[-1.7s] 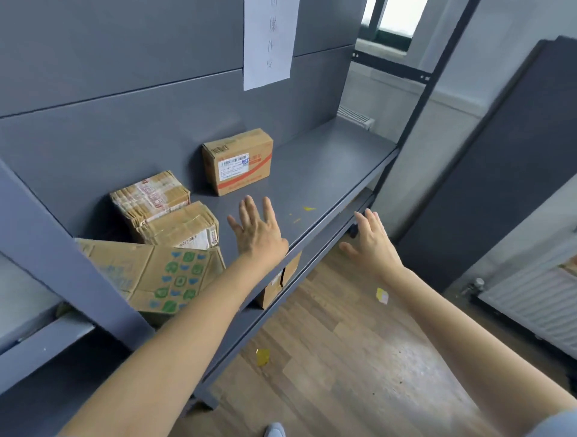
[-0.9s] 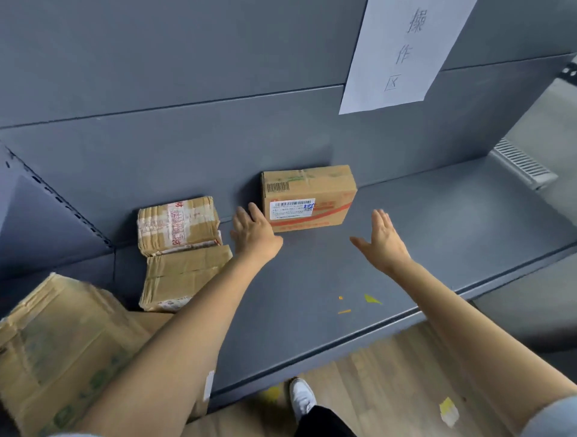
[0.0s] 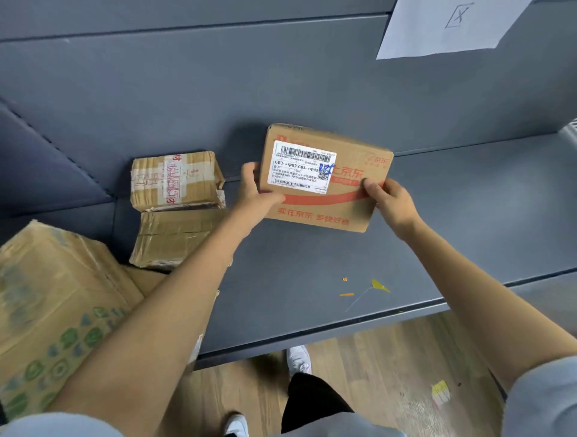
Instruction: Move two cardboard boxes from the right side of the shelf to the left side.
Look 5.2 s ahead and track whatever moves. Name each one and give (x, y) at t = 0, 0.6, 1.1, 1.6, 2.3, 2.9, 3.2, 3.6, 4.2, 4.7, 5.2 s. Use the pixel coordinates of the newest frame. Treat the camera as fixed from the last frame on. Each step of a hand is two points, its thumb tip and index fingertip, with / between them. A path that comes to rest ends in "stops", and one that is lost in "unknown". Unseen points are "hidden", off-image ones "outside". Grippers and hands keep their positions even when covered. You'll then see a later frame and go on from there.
cardboard box with red stripe: (325, 178) (317, 275) (306, 375) (247, 434) outside outside outside hidden hidden hidden hidden
long cardboard box with green and blue print: (59, 315) (59, 315) (59, 315) (81, 311) outside outside outside hidden hidden hidden hidden
left hand: (281, 196)/(264, 169) (264, 306)/(230, 262) (252, 404)/(222, 355) outside/(186, 411) outside outside unknown
right hand: (361, 178)/(363, 189) (356, 287)/(347, 281) (82, 380)/(118, 302) (44, 389)/(104, 287) outside outside unknown

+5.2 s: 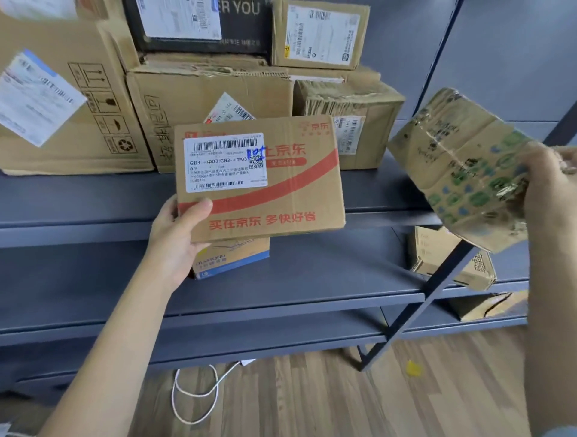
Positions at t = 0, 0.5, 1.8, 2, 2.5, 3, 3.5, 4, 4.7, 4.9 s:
cardboard box with red stripe: (259, 178) (267, 177) (261, 152) (256, 157) (238, 147) outside outside outside outside outside
long cardboard box with green and blue print: (469, 169) (442, 163) (456, 171) stops
left hand: (208, 200)/(205, 186) (236, 203)/(233, 189) (208, 180)/(183, 145) (204, 189)/(182, 159) (169, 181)/(147, 143) outside outside outside outside outside
right hand: (517, 153)/(520, 167) (435, 165)/(476, 146) (305, 178)/(339, 123) (299, 179)/(328, 122) (271, 168)/(298, 109) outside outside outside outside outside

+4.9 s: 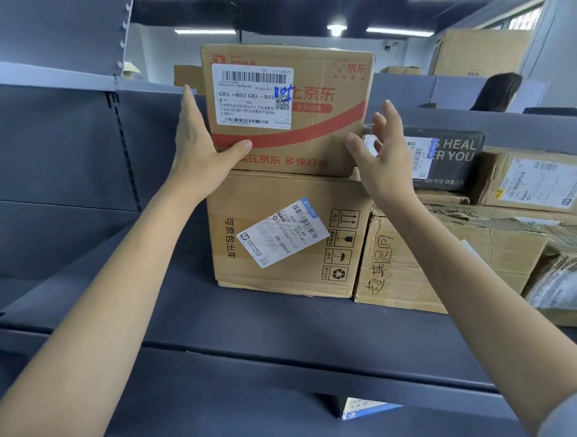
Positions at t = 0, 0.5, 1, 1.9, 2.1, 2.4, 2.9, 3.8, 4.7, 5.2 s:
cardboard box with red stripe: (286, 110) (489, 171) stops
long cardboard box with green and blue print: outside outside outside outside outside outside outside outside (484, 185) (480, 185)
left hand: (249, 138)/(184, 83) (357, 164)/(318, 73) outside outside outside outside outside (516, 155)/(460, 112) (447, 194)/(432, 132) (475, 243)/(456, 188)
right hand: (347, 136)/(385, 103) (426, 169)/(465, 134) outside outside outside outside outside outside (522, 183)/(560, 146) (517, 214)/(557, 178)

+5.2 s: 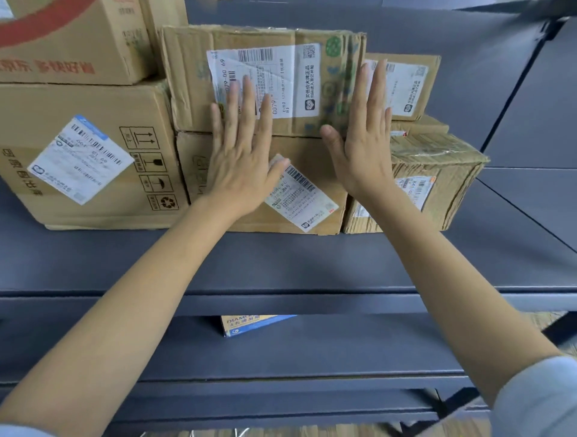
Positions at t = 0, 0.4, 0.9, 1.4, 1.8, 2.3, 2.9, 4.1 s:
small box with red-lettered white tape: hidden hidden hidden (518, 245) (518, 245) (518, 245) (517, 243) outside
small worn brown box with white label: hidden hidden (544, 283) (544, 283) (544, 283) (544, 283) (544, 283) outside
left hand: (287, 156)/(261, 94) (411, 219)/(422, 161) outside outside outside (535, 250)/(513, 232) (521, 262)/(498, 227) outside
right hand: (322, 119)/(365, 74) (500, 208)/(524, 171) outside outside outside outside (576, 302)/(556, 270) outside

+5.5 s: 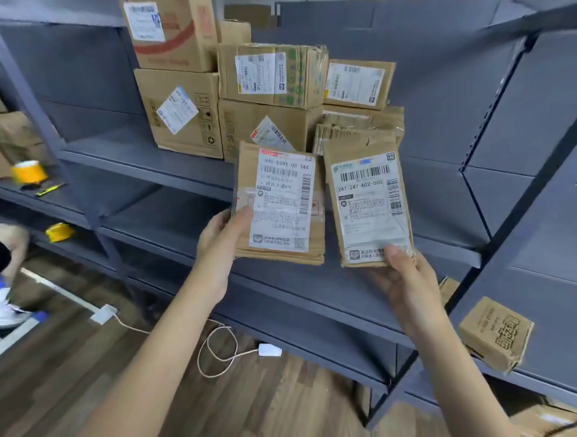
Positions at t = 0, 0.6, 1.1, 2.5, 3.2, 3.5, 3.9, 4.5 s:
small box with red-lettered white tape: (279, 204) (293, 160) (286, 160) (297, 164) (281, 117) (282, 141) (268, 177) (196, 164)
small worn brown box with white label: (368, 200) (408, 77) (367, 98) (360, 102) (368, 104) stops
left hand: (250, 206)/(251, 206) (270, 146)/(269, 151) (261, 135)/(268, 144) (262, 143)/(273, 150) (237, 115)/(249, 118) (258, 150)/(251, 143) (233, 169)/(231, 154) (159, 159)/(152, 142)
right hand: (385, 249)/(371, 231) (428, 81)/(452, 77) (385, 90)/(407, 75) (354, 109)/(378, 73) (291, 121)/(293, 104) (286, 144)/(295, 115) (266, 152)/(278, 128) (186, 151)/(206, 125)

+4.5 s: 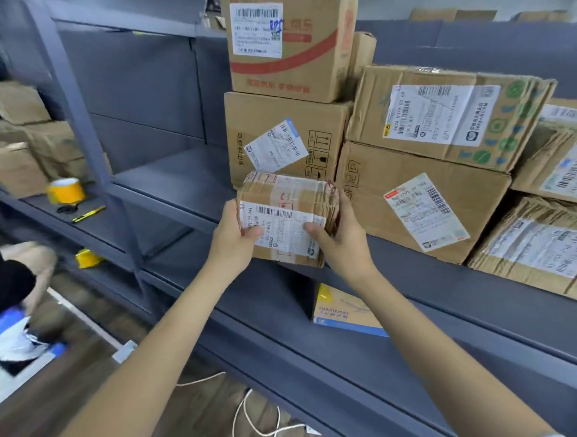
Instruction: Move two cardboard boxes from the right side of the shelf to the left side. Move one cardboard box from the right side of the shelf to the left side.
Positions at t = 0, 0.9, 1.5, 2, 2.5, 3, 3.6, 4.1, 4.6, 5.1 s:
small box with red-lettered white tape: (286, 219) (274, 193) (275, 190) (275, 190) hidden hidden hidden hidden hidden hidden
left hand: (257, 225)/(252, 200) (235, 195)/(238, 177) (289, 225)/(285, 174) (424, 316)/(452, 280) outside outside outside outside outside outside
right hand: (306, 221)/(334, 182) (281, 215)/(297, 185) (325, 247)/(357, 222) (497, 383)/(536, 358) outside outside outside outside outside outside

